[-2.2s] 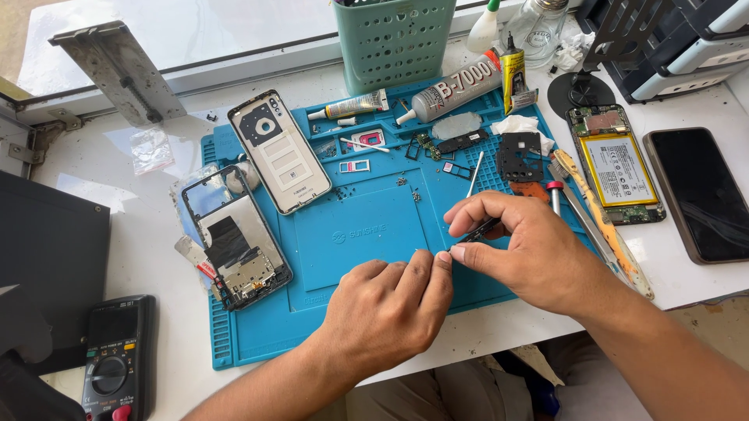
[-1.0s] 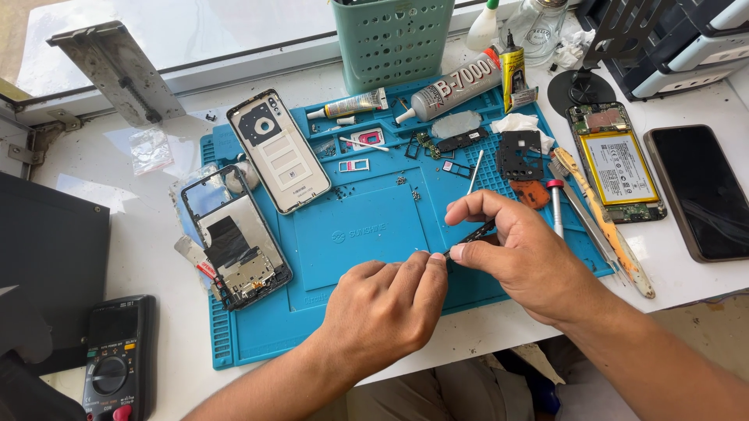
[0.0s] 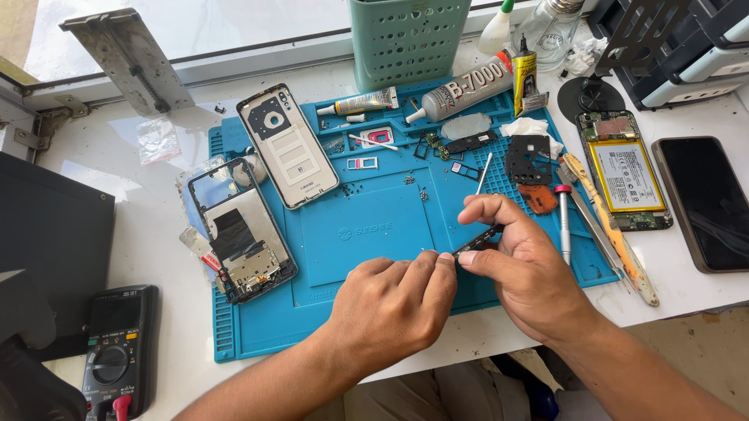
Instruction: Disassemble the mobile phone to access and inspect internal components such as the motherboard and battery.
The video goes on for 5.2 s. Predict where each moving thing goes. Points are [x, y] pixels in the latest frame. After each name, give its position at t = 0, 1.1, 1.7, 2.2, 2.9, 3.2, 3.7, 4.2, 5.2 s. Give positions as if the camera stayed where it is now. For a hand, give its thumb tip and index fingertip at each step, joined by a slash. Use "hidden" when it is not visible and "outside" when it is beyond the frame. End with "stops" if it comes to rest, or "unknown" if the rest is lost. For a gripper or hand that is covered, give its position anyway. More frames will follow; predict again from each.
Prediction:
left hand: [446, 267]/[444, 260] [449, 270]/[450, 263] [453, 276]/[451, 267] [454, 277]/[452, 267] [454, 279]/[454, 268] [451, 276]/[452, 267] [442, 268]/[437, 277] [441, 270]/[427, 291] [440, 271]/[431, 287]
right hand: [468, 259]/[463, 222] [468, 257]/[465, 227] [475, 258]/[468, 229] [472, 255]/[467, 231] [467, 248]/[461, 254] [465, 244]/[467, 257] [467, 244]/[460, 253] [464, 256]/[456, 252] [464, 261]/[454, 251]

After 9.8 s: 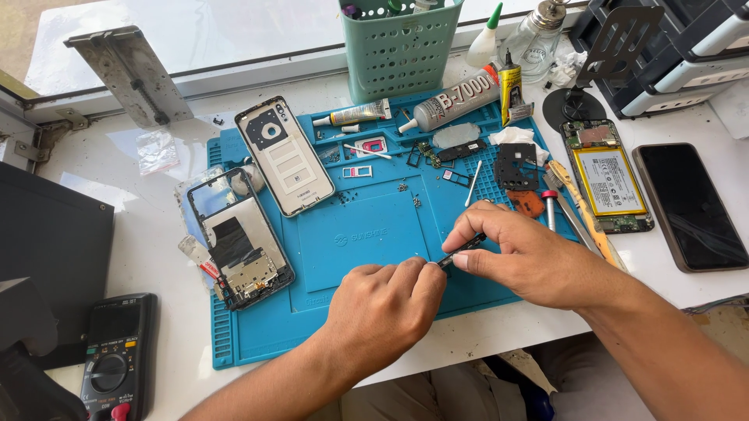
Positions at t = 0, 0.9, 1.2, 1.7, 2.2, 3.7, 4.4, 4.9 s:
left hand: [427, 272]/[423, 291] [425, 271]/[423, 291] [423, 270]/[423, 291] [422, 270]/[420, 293] [438, 266]/[413, 278] [419, 239]/[429, 253] [425, 247]/[433, 261] [425, 251]/[435, 263]
right hand: [457, 257]/[450, 257] [456, 258]/[449, 255] [457, 259]/[449, 256] [457, 258]/[447, 253] [457, 259]/[440, 232] [449, 311]/[446, 257] [477, 278]/[453, 270] [476, 282]/[451, 265]

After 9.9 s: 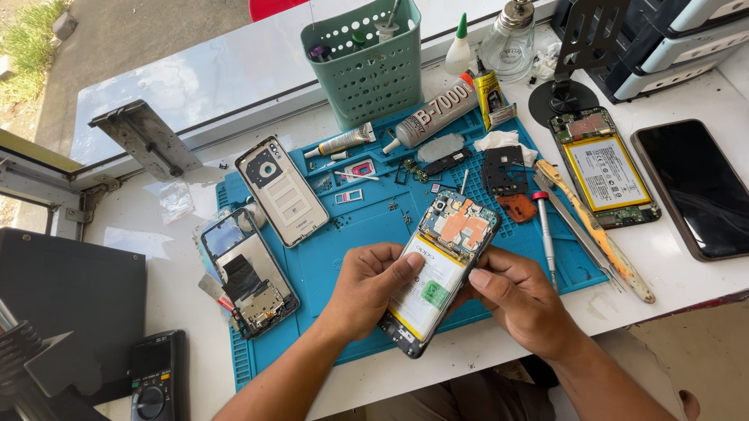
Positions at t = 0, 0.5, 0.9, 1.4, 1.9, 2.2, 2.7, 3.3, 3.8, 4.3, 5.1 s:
opened Oppo phone with exposed battery: [439, 272] [425, 246] [416, 259] [418, 258] [414, 254] [419, 257] [439, 288] [406, 328] [402, 313] [401, 304] [402, 292]
left hand: [418, 260]/[428, 267] [411, 256]/[408, 253] [426, 272]/[422, 242] [429, 270]/[428, 242] [428, 263]/[420, 241] [429, 273]/[426, 245] [406, 264]/[434, 267] [421, 328]/[463, 303] [403, 290]/[451, 310] [398, 282]/[431, 306] [398, 288]/[427, 286]
right hand: [475, 274]/[443, 259] [456, 273]/[455, 229] [447, 263]/[450, 240] [460, 249]/[466, 250] [458, 249]/[456, 248] [458, 249]/[458, 248] [473, 255]/[466, 251] [418, 289]/[415, 310] [418, 272]/[401, 279] [412, 283]/[403, 270] [421, 288]/[422, 270]

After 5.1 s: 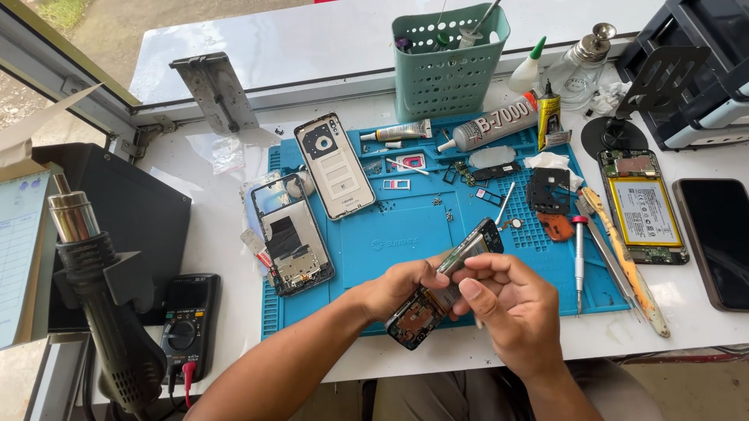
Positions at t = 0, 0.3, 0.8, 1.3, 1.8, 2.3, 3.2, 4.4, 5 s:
left hand: [443, 281]/[467, 285] [460, 299]/[498, 271] [462, 295]/[491, 274] [456, 290]/[479, 290] [460, 259]/[497, 271] [453, 245]/[488, 261] [444, 243]/[456, 267] [448, 245]/[451, 276] [470, 263]/[465, 286]
right hand: [468, 285]/[466, 269] [466, 278]/[461, 302] [465, 279]/[461, 304] [472, 276]/[462, 301] [455, 272]/[461, 299] [439, 274]/[450, 303] [431, 270]/[443, 295] [440, 274]/[448, 301] [448, 268]/[455, 299]

